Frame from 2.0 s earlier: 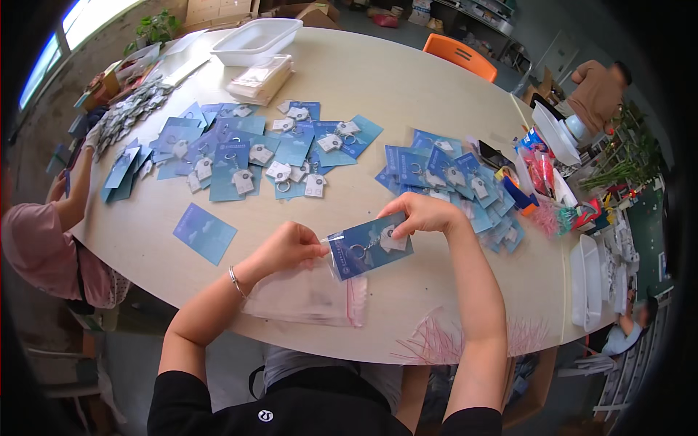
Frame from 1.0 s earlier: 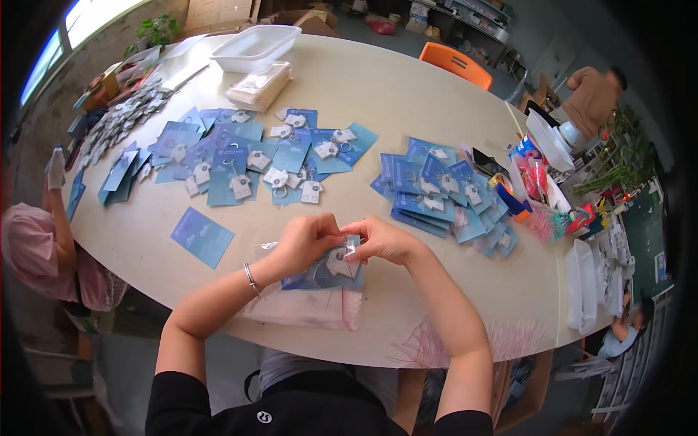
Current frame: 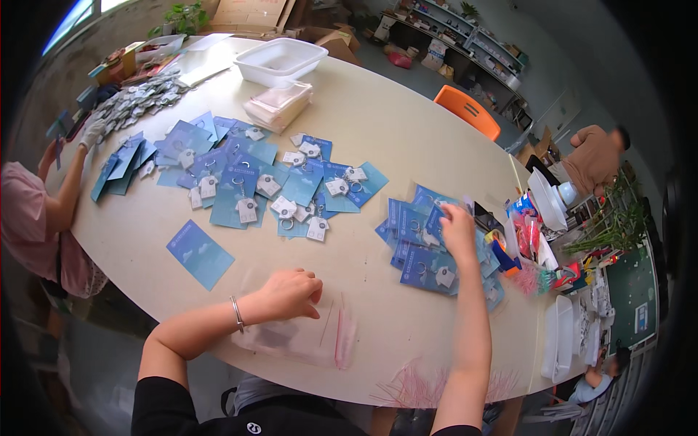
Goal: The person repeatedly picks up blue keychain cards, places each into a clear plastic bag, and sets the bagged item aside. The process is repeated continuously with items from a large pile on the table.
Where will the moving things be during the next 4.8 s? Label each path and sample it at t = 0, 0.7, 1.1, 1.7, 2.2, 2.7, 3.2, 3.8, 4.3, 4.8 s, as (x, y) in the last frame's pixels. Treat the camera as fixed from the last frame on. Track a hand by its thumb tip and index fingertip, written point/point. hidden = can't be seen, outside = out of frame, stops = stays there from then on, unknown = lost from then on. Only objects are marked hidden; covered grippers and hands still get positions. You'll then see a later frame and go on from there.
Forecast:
blue card with keychain: (363, 182) (340, 234) (338, 245) (370, 286) (358, 301) (327, 303) (322, 303) (360, 296) (418, 246) (435, 273)
blue card with keychain: (340, 189) (340, 189) (340, 189) (340, 189) (340, 189) (340, 189) (340, 189) (340, 189) (340, 189) (348, 207)
clear plastic bag: hidden (301, 322) (296, 316) (302, 297) (297, 303) (306, 306) (316, 304) (360, 296) (418, 246) (435, 273)
left hand: (313, 319)/(317, 293) (315, 317)/(308, 306) (314, 306)/(308, 300) (317, 293)/(305, 288) (317, 291)/(304, 287) (321, 292)/(319, 282) (324, 289)/(326, 281) (370, 300)/(374, 272) (316, 315)/(313, 286) (320, 305)/(319, 298)
right hand: (441, 220)/(442, 207) (350, 257)/(356, 231) (346, 251)/(360, 233) (397, 293)/(388, 272) (387, 296)/(372, 279) (351, 292)/(329, 271) (350, 292)/(349, 290) (391, 291)/(395, 294) (376, 203)/(392, 212) (346, 209)/(362, 203)

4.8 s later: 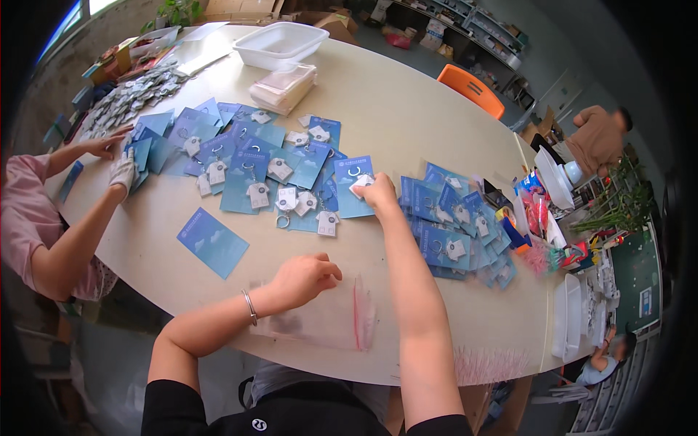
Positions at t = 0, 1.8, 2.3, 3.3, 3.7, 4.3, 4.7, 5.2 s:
blue card with keychain: (354, 186) (383, 277) (358, 269) (409, 266) (429, 291) stops
blue card with keychain: hidden hidden hidden hidden hidden (362, 224) (340, 224) (331, 234)
blue card with keychain: hidden hidden hidden hidden hidden (388, 220) (351, 232) (351, 232)
clear plastic bag: hidden (330, 282) (337, 285) (411, 267) (429, 291) stops
left hand: (334, 287)/(332, 280) (330, 264)/(321, 270) (324, 260)/(324, 258) (333, 282)/(328, 259) (328, 298)/(328, 284) (337, 300)/(334, 296) (334, 299)/(334, 294) (328, 280)/(320, 275)
right hand: (352, 189)/(367, 182) (380, 274)/(360, 252) (357, 257)/(351, 234) (426, 255)/(427, 254) (424, 217)/(430, 202) (382, 239)/(383, 237) (348, 255)/(346, 235) (342, 247)/(364, 227)

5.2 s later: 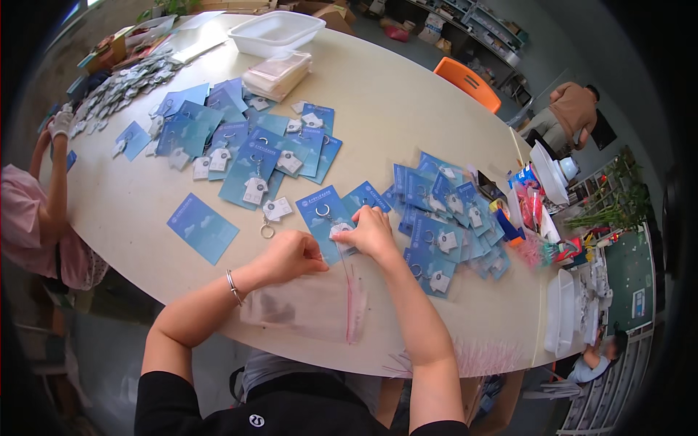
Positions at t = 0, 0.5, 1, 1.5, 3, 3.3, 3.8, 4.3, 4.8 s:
blue card with keychain: (326, 221) (374, 256) (360, 264) (331, 255) (399, 276) stops
blue card with keychain: (365, 203) (365, 203) (365, 203) (365, 203) (323, 211) (329, 215) (314, 220) (379, 246) (369, 260)
clear plastic bag: (305, 283) (305, 267) (301, 270) (307, 265) (399, 276) stops
clear plastic bag: hidden hidden hidden hidden hidden hidden (304, 293) (309, 264) (302, 268)
left hand: (322, 267)/(315, 262) (320, 257)/(309, 252) (322, 261)/(313, 256) (319, 245)/(317, 239) (320, 282)/(327, 272) (321, 277)/(327, 271) (322, 273)/(323, 270) (322, 256)/(315, 255) (321, 256)/(314, 254)
right hand: (337, 234)/(359, 215) (393, 265)/(386, 244) (378, 267)/(363, 245) (351, 249)/(347, 235) (336, 235)/(326, 196) (345, 230)/(359, 196) (329, 231)/(343, 210) (400, 250)/(394, 235) (391, 256)/(381, 242)

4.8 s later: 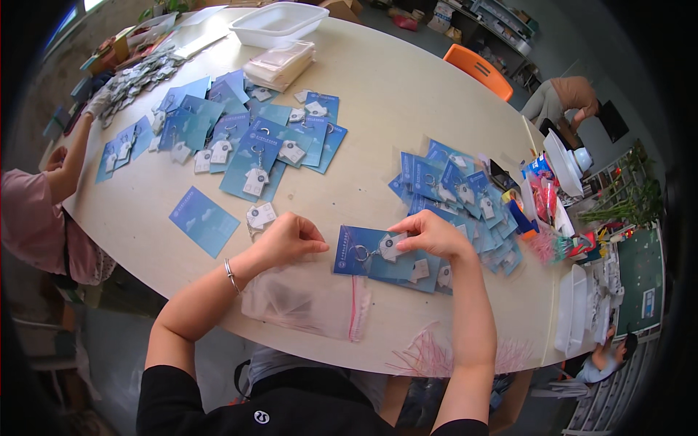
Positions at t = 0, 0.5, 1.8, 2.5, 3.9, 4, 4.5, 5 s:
blue card with keychain: (374, 253) (337, 264) (414, 237) stops
blue card with keychain: (251, 166) (251, 166) (251, 166) (290, 150) (345, 270) (343, 267) (322, 272) (318, 264)
clear plastic bag: (305, 261) (314, 269) (414, 237) stops
left hand: (324, 248)/(317, 246) (324, 253)/(328, 239) (324, 281)/(325, 263) (328, 268)/(333, 263) (318, 259)/(311, 254) (318, 255)/(311, 252) (321, 255)/(318, 250) (315, 241)/(310, 237)
right hand: (397, 249)/(386, 233) (354, 250)/(343, 232) (470, 217)/(474, 205) (287, 166)/(312, 151) (360, 264)/(338, 244) (356, 255)/(341, 234) (339, 259)/(337, 250) (337, 251)/(330, 244)

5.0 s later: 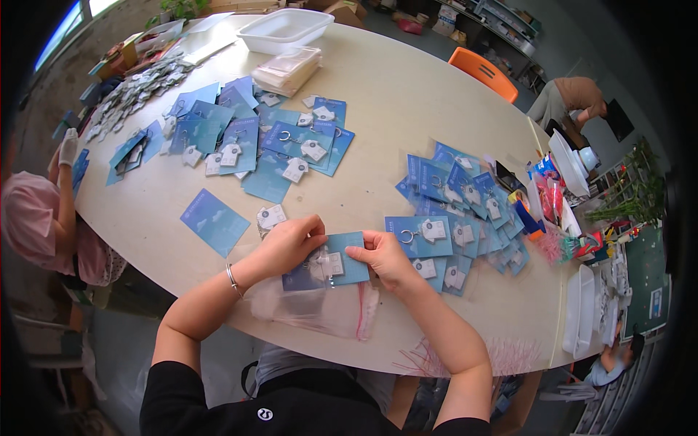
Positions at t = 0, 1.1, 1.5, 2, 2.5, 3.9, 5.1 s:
blue card with keychain: (326, 263) (435, 216) stops
blue backing card: (215, 222) (215, 222) (230, 226) (237, 214) (281, 214) (307, 220) (318, 233)
white shirt-shaped keychain: (272, 217) (272, 217) (272, 217) (305, 211) (328, 234) (340, 230) (338, 227)
clear plastic bag: (305, 269) (435, 216) stops
left hand: (324, 241)/(319, 237) (214, 221)/(191, 202) (219, 231)/(204, 205) (228, 204)/(230, 193) (276, 206)/(275, 201) (305, 219)/(303, 211) (307, 208)/(313, 217)
right hand: (345, 251)/(339, 244) (475, 234)/(480, 225) (288, 230)/(260, 213) (298, 218)/(296, 209) (318, 207)/(320, 200) (322, 224)/(317, 207) (330, 223)/(322, 208)

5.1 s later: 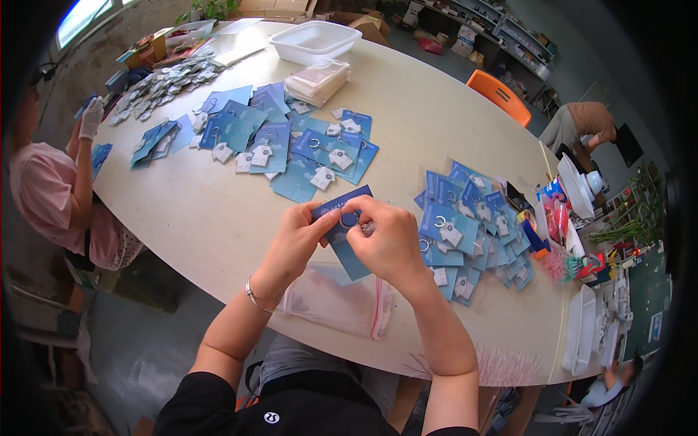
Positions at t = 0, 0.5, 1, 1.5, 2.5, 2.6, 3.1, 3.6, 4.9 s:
blue backing card: (350, 231) (345, 215) (344, 211) (339, 200) (399, 198) (400, 204) (390, 196) (378, 214) (408, 245)
white shirt-shaped keychain: (366, 228) (372, 226) (367, 222) (361, 222) (417, 231) (412, 234) (382, 239) (397, 236) (432, 257)
left hand: (339, 209)/(343, 219) (331, 203)/(334, 210) (331, 205)/(335, 208) (321, 186)/(319, 188) (394, 186)/(401, 167) (383, 186)/(386, 165) (383, 187)/(383, 162) (357, 215)/(362, 183) (356, 254)/(340, 250)
right hand: (359, 224)/(353, 210) (348, 218)/(352, 220) (350, 218)/(355, 223) (374, 215)/(381, 205) (398, 243)/(397, 220) (403, 244)/(402, 224) (383, 242)/(395, 212) (397, 237)/(388, 239) (440, 252)/(431, 264)

